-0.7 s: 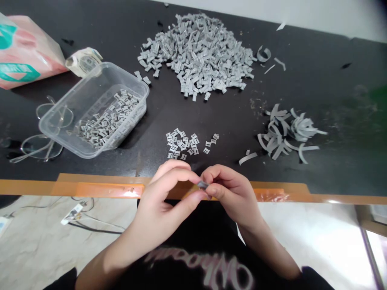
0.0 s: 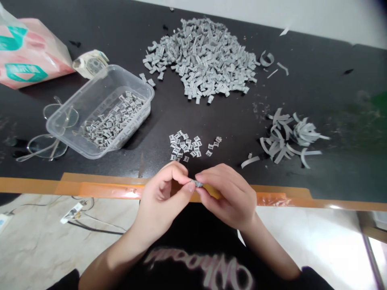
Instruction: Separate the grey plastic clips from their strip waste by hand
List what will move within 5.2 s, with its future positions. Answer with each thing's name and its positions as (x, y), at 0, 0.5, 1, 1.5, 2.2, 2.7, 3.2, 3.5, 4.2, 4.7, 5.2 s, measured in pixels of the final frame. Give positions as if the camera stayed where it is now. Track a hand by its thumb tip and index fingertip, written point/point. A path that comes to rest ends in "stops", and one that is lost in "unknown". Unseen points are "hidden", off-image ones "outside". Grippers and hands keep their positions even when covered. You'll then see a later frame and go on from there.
grey clip with folded strip: (198, 184) (205, 145) hidden hidden hidden hidden hidden hidden hidden hidden hidden
small grey plastic clip: (186, 159) (186, 159) (186, 159) (197, 164) (207, 178) (208, 183) (211, 184) (208, 184) (212, 188) (200, 187) (211, 192)
short grey strip: (250, 160) (250, 160) (250, 160) (242, 160) (218, 182) (221, 185) (219, 184) (213, 184) (215, 189) (204, 188) (215, 193)
left hand: (194, 181)/(188, 189) (183, 163)/(185, 164) (178, 162)/(181, 155) (194, 166)/(197, 165) (206, 176)/(207, 174) (208, 183)/(207, 177) (208, 185)/(209, 182) (203, 187)/(210, 184) (205, 190)/(212, 187) (201, 188)/(202, 185) (209, 193)/(213, 191)
right hand: (197, 187)/(192, 185) (208, 151)/(202, 142) (250, 155)/(246, 143) (246, 160)/(239, 159) (219, 175)/(213, 174) (222, 184)/(225, 178) (216, 182)/(220, 178) (212, 180)/(216, 175) (220, 186)/(218, 183) (224, 201)/(217, 187) (224, 197)/(220, 199)

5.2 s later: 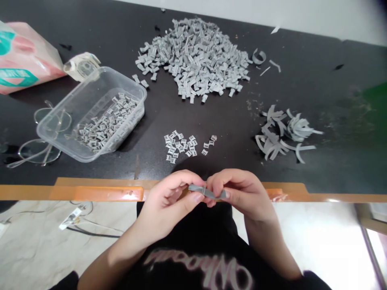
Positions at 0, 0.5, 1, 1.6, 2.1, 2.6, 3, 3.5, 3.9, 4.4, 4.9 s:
small grey plastic clip: (204, 191) (204, 195) (201, 189) (200, 188) (199, 188) (200, 184) (196, 180) (202, 186) (200, 187) (197, 182) hidden
short grey strip: (206, 192) (198, 195) (196, 191) (200, 188) (199, 188) (200, 184) (196, 180) (202, 186) (200, 187) (195, 182) hidden
left hand: (203, 192)/(207, 190) (200, 198)/(207, 195) (199, 192)/(204, 189) (200, 194)/(204, 189) (196, 189)/(202, 186) (199, 188)/(204, 189) (193, 180)/(199, 189) (203, 191)/(200, 198) (202, 192)/(196, 200) (201, 183)/(193, 188) (181, 170)/(181, 161)
right hand: (218, 196)/(214, 198) (204, 204)/(209, 193) (200, 192)/(204, 185) (198, 195)/(202, 188) (200, 192)/(203, 194) (199, 184)/(204, 182) (209, 178)/(210, 183) (204, 188)/(202, 186) (201, 184)/(200, 192) (202, 177)/(201, 185) (212, 119)/(212, 109)

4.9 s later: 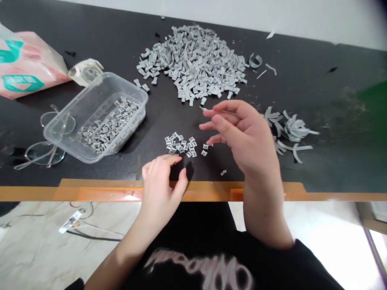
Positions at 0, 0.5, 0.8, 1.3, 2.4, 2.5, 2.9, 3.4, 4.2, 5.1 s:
small grey plastic clip: (169, 160) (169, 161) (169, 162) (174, 167) (188, 172) (187, 171) (194, 171) (202, 174) (201, 180) (197, 180)
short grey strip: hidden hidden (259, 139) (268, 141) (193, 174) (193, 174) (205, 169) (206, 175) (212, 180) (199, 184)
left hand: (182, 170)/(182, 161) (172, 160)/(173, 159) (168, 164)/(171, 161) (172, 168)/(174, 169) (188, 171)/(189, 173) (186, 171)/(187, 174) (191, 174)/(192, 175) (198, 177)/(200, 178) (194, 184)/(203, 181) (194, 182)/(199, 179)
right hand: (211, 121)/(210, 111) (260, 144)/(257, 140) (262, 143)/(258, 140) (265, 140)/(266, 139) (196, 184)/(193, 176) (197, 184)/(191, 172) (200, 176)/(196, 175) (204, 180)/(199, 171) (199, 185)/(205, 184) (201, 180)/(203, 183)

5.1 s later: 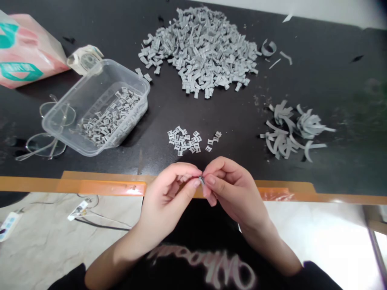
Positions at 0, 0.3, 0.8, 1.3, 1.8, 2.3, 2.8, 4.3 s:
small grey plastic clip: (201, 178) (202, 178) (201, 178) (200, 183) (204, 180) (205, 181) (204, 188) hidden
short grey strip: (203, 181) (202, 179) (205, 178) (194, 183) (204, 181) (213, 186) (200, 187) hidden
left hand: (197, 179)/(202, 176) (198, 181)/(205, 175) (197, 183)/(206, 179) (196, 186)/(204, 183) (202, 181)/(208, 179) (202, 181)/(208, 178) (195, 190)/(211, 185) (200, 176)/(202, 171)
right hand: (205, 178)/(207, 181) (203, 174)/(208, 175) (206, 175)/(206, 172) (200, 184)/(206, 176) (211, 192)/(209, 187) (217, 187)/(211, 186) (202, 198)/(210, 186) (207, 171)/(203, 163)

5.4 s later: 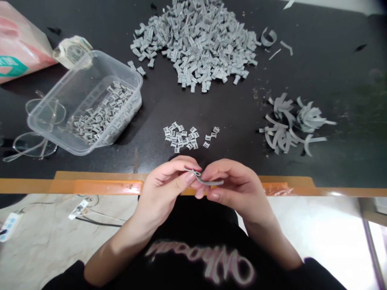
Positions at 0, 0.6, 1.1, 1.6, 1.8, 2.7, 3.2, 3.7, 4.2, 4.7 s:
small grey plastic clip: (197, 174) (202, 179) (195, 167) (200, 173) (203, 173) (205, 172) (210, 179) (201, 178) (203, 178) (204, 179)
short grey strip: (204, 180) (202, 179) (196, 167) (200, 173) (204, 173) (205, 172) (210, 179) (201, 178) (203, 178) (204, 180)
left hand: (196, 173)/(197, 174) (200, 175)/(209, 173) (188, 168)/(196, 172) (197, 176)/(198, 183) (195, 179)/(198, 178) (193, 176)/(201, 169) (203, 184)/(207, 179) (195, 180)/(197, 176) (196, 181)/(201, 179) (193, 182)/(200, 182)
right hand: (206, 194)/(206, 183) (202, 178)/(201, 178) (200, 175)/(197, 171) (199, 178)/(199, 172) (200, 176)/(201, 173) (202, 176)/(203, 174) (208, 175)/(208, 179) (202, 181)/(199, 172) (204, 176)/(201, 177) (201, 178)/(199, 179)

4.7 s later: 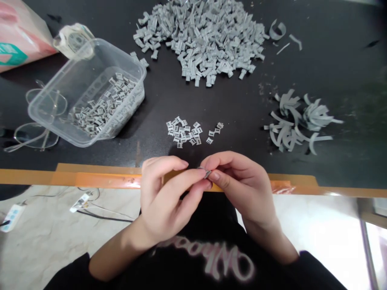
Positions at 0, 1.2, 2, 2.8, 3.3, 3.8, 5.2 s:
small grey plastic clip: (207, 174) (204, 186) (206, 173) hidden hidden hidden hidden
short grey strip: (207, 175) (205, 186) (207, 173) hidden hidden hidden hidden
small grey plastic clip: hidden hidden hidden hidden hidden (176, 147) (190, 163)
short grey strip: hidden hidden hidden hidden (267, 123) (272, 121) (195, 152)
left hand: (196, 176)/(203, 176) (201, 183)/(196, 195) (201, 174)/(203, 180) (176, 142)/(181, 135) (177, 140)/(182, 139) (171, 148)/(176, 141) (190, 161)/(188, 161)
right hand: (205, 172)/(202, 173) (202, 190)/(200, 190) (206, 176)/(202, 175) (212, 81)/(211, 58) (267, 124)/(261, 122) (287, 112)/(276, 107) (196, 165)/(192, 168)

